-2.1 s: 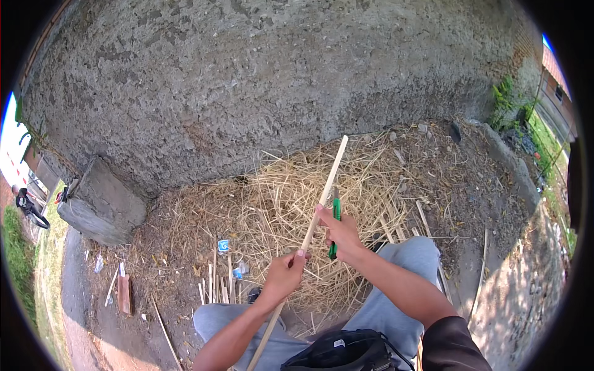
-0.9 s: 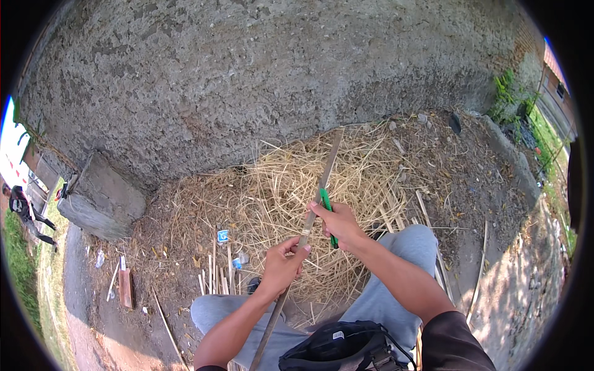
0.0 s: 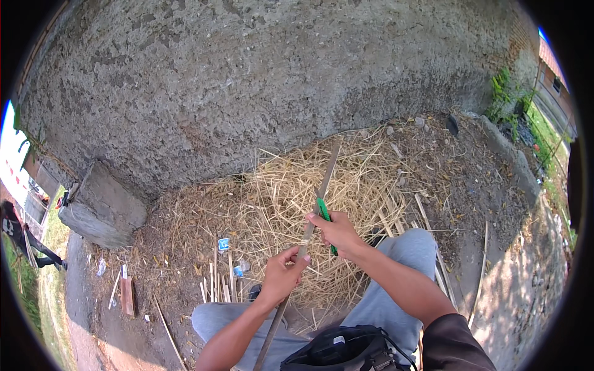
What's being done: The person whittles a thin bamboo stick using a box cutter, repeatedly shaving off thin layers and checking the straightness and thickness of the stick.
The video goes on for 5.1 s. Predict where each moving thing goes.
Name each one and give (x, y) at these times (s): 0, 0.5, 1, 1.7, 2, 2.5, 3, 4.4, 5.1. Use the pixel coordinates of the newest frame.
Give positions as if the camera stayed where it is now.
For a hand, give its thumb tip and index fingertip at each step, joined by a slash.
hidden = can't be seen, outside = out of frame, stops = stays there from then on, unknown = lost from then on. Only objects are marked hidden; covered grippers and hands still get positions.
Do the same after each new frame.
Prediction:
long thin bamboo strip: (302, 253) (302, 255) (301, 255) (301, 255) (301, 255) (300, 256) (301, 256) (293, 277) (292, 289)
green box cutter: (327, 223) (327, 223) (327, 224) (327, 224) (327, 224) (327, 225) (329, 224) (331, 215) (350, 196)
left hand: (308, 258)/(306, 252) (307, 258)/(307, 251) (307, 258)/(308, 253) (305, 259)/(309, 256) (305, 258)/(309, 258) (300, 256)/(307, 255) (305, 255)/(305, 251) (300, 269)/(295, 272) (292, 307)/(288, 307)
right hand: (310, 216)/(311, 223) (309, 216)/(311, 225) (309, 218)/(311, 225) (307, 220)/(311, 226) (308, 220)/(310, 226) (306, 221)/(311, 229) (309, 219)/(312, 227) (331, 214)/(333, 216) (347, 196)/(349, 196)

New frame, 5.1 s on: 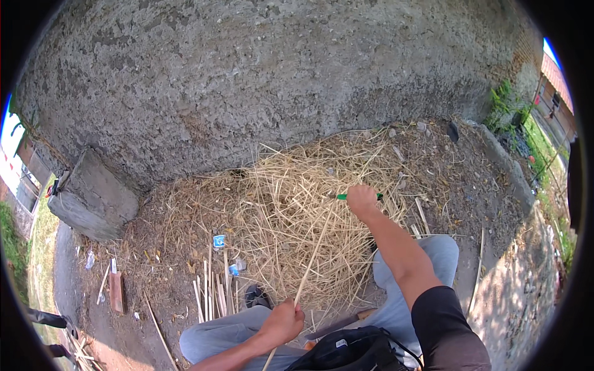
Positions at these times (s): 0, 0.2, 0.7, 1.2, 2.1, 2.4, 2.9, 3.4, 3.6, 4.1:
long thin bamboo strip: (299, 292) (295, 290) (293, 283) (298, 282) (287, 288) (277, 284) (302, 232) (320, 248) stops
green box cutter: (355, 197) (347, 192) (350, 173) (354, 172) (413, 164) (403, 173) (367, 191) (359, 195) (356, 198) (352, 197)
left hand: (299, 311)/(294, 311) (296, 309)/(290, 310) (297, 305)/(289, 307) (300, 300)/(292, 303) (286, 322)/(279, 324) (281, 310)/(273, 312) (295, 237)/(309, 240) (312, 251)/(325, 259) stops
right hand: (353, 196)/(355, 197) (343, 192)/(345, 193) (345, 174)/(346, 174) (351, 173)/(353, 174) (410, 168)/(409, 166) (399, 178)/(403, 176) (345, 181)/(350, 200) (339, 185)/(337, 198) (333, 191)/(334, 203) (329, 193)/(334, 203)

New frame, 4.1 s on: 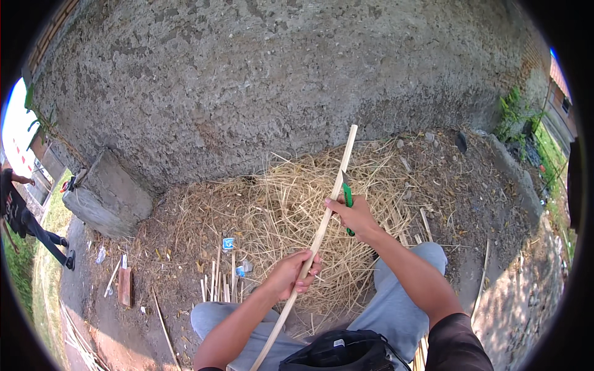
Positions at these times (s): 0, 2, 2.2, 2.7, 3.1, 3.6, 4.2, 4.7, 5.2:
long thin bamboo strip: (314, 250) (310, 254) (309, 254) (303, 253) (300, 244) (308, 247) (300, 253) (305, 270) (298, 270)
green box cutter: (349, 205) (345, 209) (344, 209) (337, 209) (332, 216) (332, 235) (318, 245) (356, 196) (330, 221)
left hand: (308, 252)/(317, 261) (306, 248)/(314, 264) (304, 248)/(313, 263) (299, 247)/(309, 262) (303, 243)/(306, 259) (321, 257)/(313, 268) (309, 263)/(300, 271) (304, 286)/(297, 289) (298, 283)/(291, 285)
right hand: (327, 200)/(332, 210) (325, 208)/(326, 215) (324, 207)/(325, 214) (337, 197)/(329, 202) (329, 218)/(330, 212) (329, 237)/(328, 224) (316, 249)/(317, 241) (349, 199)/(352, 201) (325, 223)/(332, 224)

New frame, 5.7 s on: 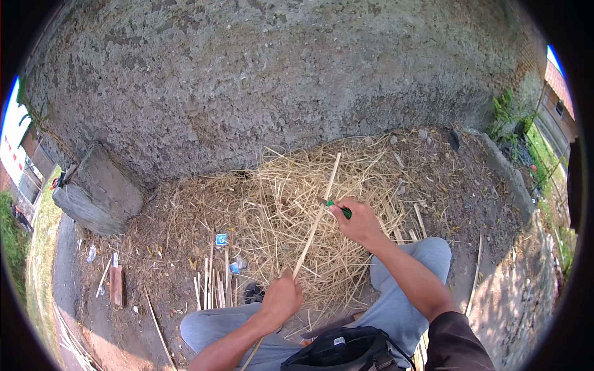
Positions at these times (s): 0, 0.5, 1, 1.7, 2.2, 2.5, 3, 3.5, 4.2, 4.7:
long thin bamboo strip: (298, 267) (294, 263) (298, 282) (288, 277) (295, 281) (296, 281) (287, 271) (294, 262) stops
green box cutter: (338, 208) (325, 227) (353, 194) (313, 257) (343, 205) (345, 205) (351, 203) (359, 216) (360, 212) (359, 204)
left hand: (296, 284)/(290, 282) (293, 290)/(287, 291) (292, 303)/(286, 304) (292, 286)/(285, 290) (292, 290)/(286, 293) (292, 294)/(285, 296) (289, 297)/(279, 302) (292, 266)/(298, 274) (296, 269)/(302, 276) (289, 266)/(300, 276)
right hand: (331, 214)/(337, 213) (327, 222)/(332, 218) (347, 197)/(354, 201) (310, 256)/(317, 254) (335, 211)/(340, 213) (336, 211)/(342, 215) (349, 204)/(354, 210) (355, 198)/(357, 209) (356, 195)/(358, 207) unknown

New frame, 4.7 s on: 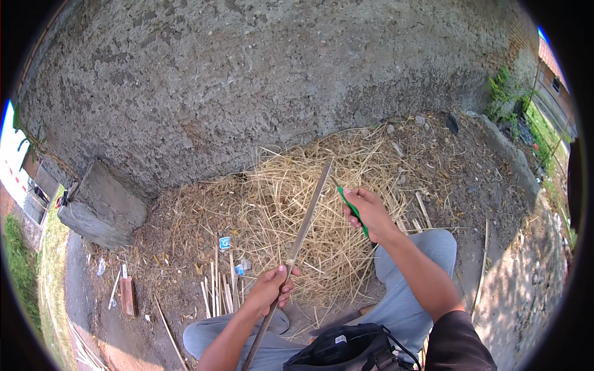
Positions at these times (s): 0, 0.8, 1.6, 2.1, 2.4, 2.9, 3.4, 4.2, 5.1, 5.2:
long thin bamboo strip: (290, 265) (297, 278) (286, 290) (290, 286) (292, 292) (278, 283) (285, 276) (287, 269) (285, 260) (284, 263)
green box cutter: (352, 199) (349, 186) (337, 204) (349, 216) (343, 217) (390, 189) (357, 219) (323, 224) (320, 236) (315, 239)
left hand: (285, 267)/(297, 275) (300, 294)/(288, 302) (286, 308)/(280, 309) (293, 306)/(283, 309) (295, 311)/(289, 312) (280, 308)/(275, 307) (287, 296)/(278, 298) (308, 281)/(291, 279) (305, 275)/(286, 273) (305, 274)/(286, 271)

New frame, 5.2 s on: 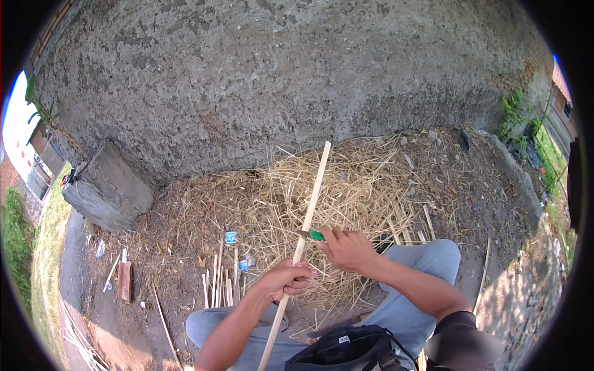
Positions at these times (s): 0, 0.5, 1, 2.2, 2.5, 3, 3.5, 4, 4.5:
long thin bamboo strip: (296, 261) (296, 254) (297, 251) (294, 267) (292, 272) (295, 283) (288, 275) (285, 273) (290, 265)
green box cutter: (329, 240) (317, 251) (315, 236) (328, 207) (327, 214) (345, 195) (357, 195) (346, 211) (315, 258)
left hand: (316, 273)/(298, 269) (315, 267)/(297, 264) (315, 269)/(298, 263) (304, 297)/(291, 292) (298, 305)/(286, 300) (297, 318)/(283, 315) (288, 309)/(275, 306) (294, 279)/(285, 281) (287, 268)/(295, 276)
right hand: (324, 246)/(327, 234) (319, 251)/(319, 245) (317, 236)/(322, 233) (329, 214)/(332, 210) (328, 220)/(330, 216) (344, 201)/(347, 200) (355, 197)/(359, 201) (341, 212)/(345, 216) (316, 261)/(320, 258)

